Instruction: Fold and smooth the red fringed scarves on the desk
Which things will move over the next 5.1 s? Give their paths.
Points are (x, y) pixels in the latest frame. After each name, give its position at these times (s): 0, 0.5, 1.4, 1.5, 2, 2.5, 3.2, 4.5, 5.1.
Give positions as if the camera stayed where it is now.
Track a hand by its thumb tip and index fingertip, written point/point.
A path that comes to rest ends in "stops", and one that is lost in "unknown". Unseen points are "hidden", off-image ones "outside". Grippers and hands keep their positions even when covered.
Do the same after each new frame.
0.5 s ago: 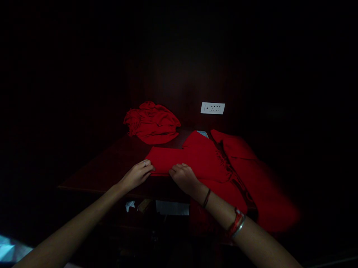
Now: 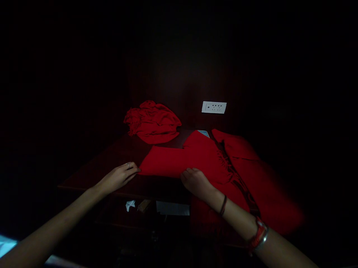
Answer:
red fringed scarf: (180, 162) (181, 164) (181, 158) (180, 158) (181, 157) (183, 155) (189, 146) (163, 168) (155, 171)
red fringed scarf: (210, 216) (210, 216) (210, 216) (210, 216) (210, 216) (210, 216) (214, 176) (210, 194) (214, 190)
left hand: (136, 173)/(141, 173) (143, 169)/(143, 170) (173, 158)/(187, 157) (177, 160)/(189, 158) (181, 156)/(182, 149) (181, 145)/(184, 143) (193, 121)/(197, 115) (170, 165)/(167, 155) (175, 156)/(173, 146)
right hand: (185, 180)/(184, 181) (219, 177)/(216, 176) (209, 168)/(205, 165) (205, 150)/(203, 150) (202, 150)/(201, 149) (192, 157)/(192, 153) (203, 126)/(203, 125) (184, 156)/(183, 146) (218, 173)/(218, 173)

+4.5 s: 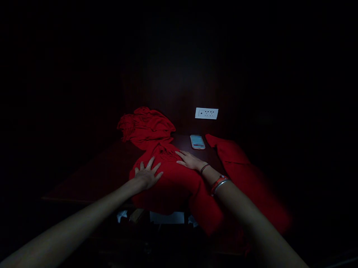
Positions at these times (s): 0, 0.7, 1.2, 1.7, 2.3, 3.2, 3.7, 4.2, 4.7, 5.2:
red fringed scarf: (156, 175) (146, 179) (144, 179) (143, 178) (135, 177) stops
red fringed scarf: (202, 199) (208, 193) (206, 175) (201, 175) (208, 176) (206, 174) (205, 176) (205, 170) (206, 173) (210, 175)
left hand: (163, 172)/(161, 161) (169, 162)/(167, 151) unknown
right hand: (178, 162)/(177, 151) (211, 178)/(211, 178) (214, 159)/(216, 160) (218, 166)/(220, 168) (226, 159)/(228, 157) (240, 183)/(236, 188) (221, 168)/(221, 164) (222, 155)/(222, 157) (222, 165)/(221, 154) (228, 194)/(221, 185)

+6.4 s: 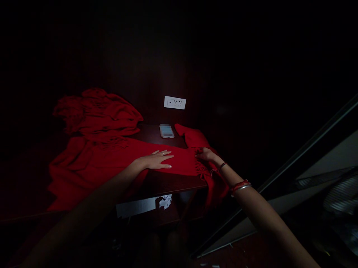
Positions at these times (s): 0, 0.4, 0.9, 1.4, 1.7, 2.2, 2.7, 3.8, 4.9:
red fringed scarf: (179, 161) (179, 161) (179, 160) (179, 160) (180, 160) (179, 160) (179, 159) (168, 160) (166, 162)
right hand: (196, 157)/(197, 155) (197, 149)/(196, 148) (199, 148)/(197, 145) (205, 148)/(204, 146) (203, 172)/(199, 162) (217, 159)/(214, 161) (199, 168)/(195, 160) (186, 147)/(184, 147) (161, 141)/(162, 146)

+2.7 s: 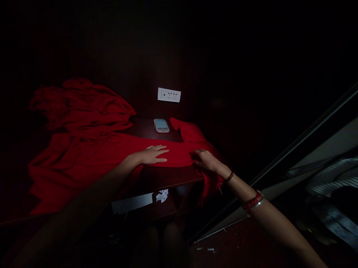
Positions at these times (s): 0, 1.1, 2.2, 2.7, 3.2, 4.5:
red fringed scarf: (175, 154) (161, 153) (160, 152) (159, 152) (159, 151) (163, 153)
left hand: (166, 161)/(169, 151) (145, 142)/(146, 137) (151, 151)/(146, 148) (145, 148)/(147, 145) (146, 147)/(147, 147) (151, 149)/(143, 143)
right hand: (195, 162)/(191, 154) (182, 141)/(179, 142) (156, 136)/(157, 141) (153, 140)/(151, 142) (154, 141)/(153, 142) (153, 142)/(150, 141)

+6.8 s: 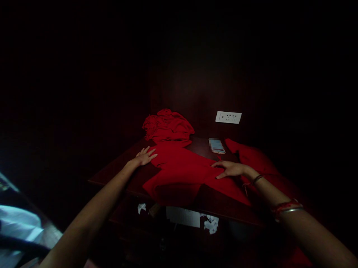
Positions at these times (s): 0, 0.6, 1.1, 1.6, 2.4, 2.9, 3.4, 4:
red fringed scarf: (176, 176) (185, 169) (187, 169) (176, 166) (170, 176) stops
left hand: (157, 155)/(155, 150) (183, 166)/(184, 158) (171, 155)/(170, 156) (181, 144)/(181, 131) (168, 161)/(172, 151) (170, 151)/(172, 144) (167, 146)/(171, 146) (171, 148)/(174, 148)
right hand: (217, 179)/(210, 168) (228, 135)/(223, 134) (230, 148)/(232, 147) (181, 128)/(182, 127) (189, 166)/(189, 160) (191, 167)/(189, 161) stops

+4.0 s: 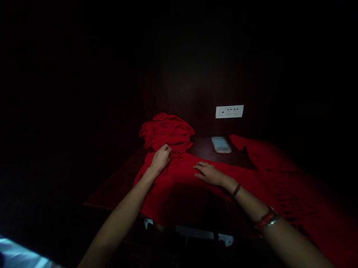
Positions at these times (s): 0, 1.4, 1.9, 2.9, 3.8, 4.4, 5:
red fringed scarf: (171, 188) (175, 189) (177, 188) (178, 188) (180, 187) (178, 186) (176, 190)
red fringed scarf: (239, 177) (239, 177) (239, 177) (239, 177) (239, 177) (239, 177) (225, 184)
left hand: (170, 154)/(173, 154) (176, 165)/(173, 159) (165, 158)/(171, 156) (178, 158)/(181, 159) (178, 159)/(181, 151) (181, 152)/(180, 145) (182, 157)/(179, 146)
right hand: (195, 174)/(192, 168) (195, 175)/(192, 167) (190, 166)/(186, 163) (183, 152)/(182, 153) (183, 151)/(182, 153) (184, 152)/(182, 153) (211, 166)/(210, 164)

